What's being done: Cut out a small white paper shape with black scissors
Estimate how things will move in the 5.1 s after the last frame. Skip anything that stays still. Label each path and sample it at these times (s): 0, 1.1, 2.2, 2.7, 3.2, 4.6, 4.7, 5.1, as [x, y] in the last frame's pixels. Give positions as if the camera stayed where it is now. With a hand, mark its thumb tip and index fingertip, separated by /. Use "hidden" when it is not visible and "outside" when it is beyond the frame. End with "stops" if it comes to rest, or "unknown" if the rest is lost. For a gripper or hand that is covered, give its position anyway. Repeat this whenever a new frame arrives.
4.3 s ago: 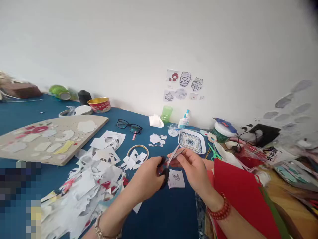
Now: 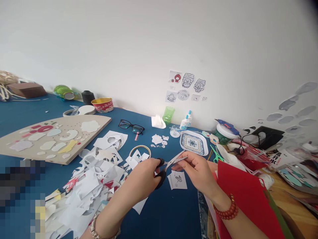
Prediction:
black-handled scissors: [167, 165] [165, 151] [165, 151] [173, 160] hidden [172, 162] stops
small white paper shape: [177, 162] [175, 160] [175, 160] [174, 162] [173, 163] [180, 154] stops
left hand: [159, 172]/[159, 175] [178, 164]/[174, 164] [179, 163]/[176, 166] [167, 165]/[163, 171] unknown
right hand: [178, 158]/[174, 162] [176, 158]/[174, 162] [178, 158]/[175, 163] [174, 160]/[173, 166] [172, 163]/[172, 169] [182, 152]/[178, 155] stops

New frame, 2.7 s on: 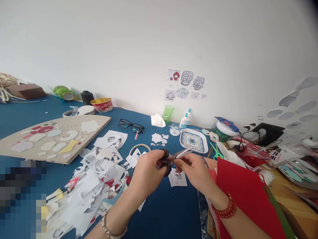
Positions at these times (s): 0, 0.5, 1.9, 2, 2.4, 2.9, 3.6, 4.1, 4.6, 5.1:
black-handled scissors: [172, 158] hidden [172, 160] [173, 160] [174, 161] [174, 161] [174, 161] [173, 164] stops
small white paper shape: [174, 160] [172, 161] [179, 152] [180, 153] [179, 154] [178, 155] [179, 155] [178, 157] stops
right hand: [173, 158]/[173, 163] [171, 160]/[172, 167] [181, 150]/[177, 153] [180, 150]/[177, 153] [180, 152]/[175, 154] [179, 152]/[174, 154] [180, 152]/[175, 154] [181, 154]/[177, 157] stops

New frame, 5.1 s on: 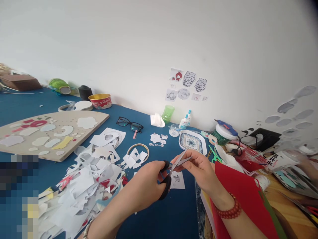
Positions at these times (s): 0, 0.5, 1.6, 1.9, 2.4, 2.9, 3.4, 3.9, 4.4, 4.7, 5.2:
black-handled scissors: [172, 167] [171, 167] [171, 167] [171, 167] [170, 164] [168, 155] [161, 151] [161, 152] [161, 153] [170, 158] [174, 163]
left hand: [167, 179]/[165, 181] [166, 179]/[164, 179] [166, 179]/[165, 181] [165, 179]/[164, 181] [167, 173]/[164, 178] [173, 166]/[173, 167] [173, 164]/[171, 165] [177, 160]/[172, 163] [177, 159]/[172, 163] [173, 169]/[172, 168] [165, 175]/[165, 176]
right hand: [181, 158]/[175, 161] [180, 159]/[175, 162] [180, 160]/[174, 162] [180, 160]/[175, 163] [181, 157]/[176, 158] [175, 162]/[174, 165] [179, 157]/[176, 160] [176, 159]/[174, 161] [176, 159]/[174, 161] [182, 156]/[179, 157] [184, 155]/[180, 155]

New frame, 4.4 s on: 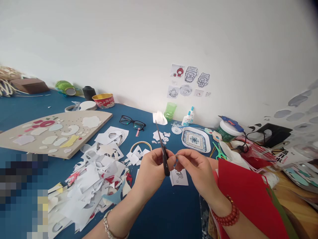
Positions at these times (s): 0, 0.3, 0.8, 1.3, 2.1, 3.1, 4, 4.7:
black-handled scissors: [163, 149] [172, 155] [176, 160] [176, 160] [175, 161] [164, 147] [161, 148] [170, 152]
small white paper shape: [176, 160] [181, 154] [184, 151] [183, 153] [182, 155] [180, 154] [176, 159] [174, 158]
left hand: [179, 156]/[174, 160] [175, 165]/[175, 165] [168, 171]/[168, 172] [168, 171]/[169, 170] [168, 171]/[168, 173] [175, 155]/[173, 155] [178, 157]/[175, 161] [169, 160]/[168, 164]
right hand: [178, 155]/[176, 157] [184, 152]/[181, 153] [186, 151]/[182, 151] [186, 152]/[182, 154] [184, 152]/[179, 153] [182, 152]/[180, 155] [177, 156]/[176, 157] [176, 157]/[173, 162]

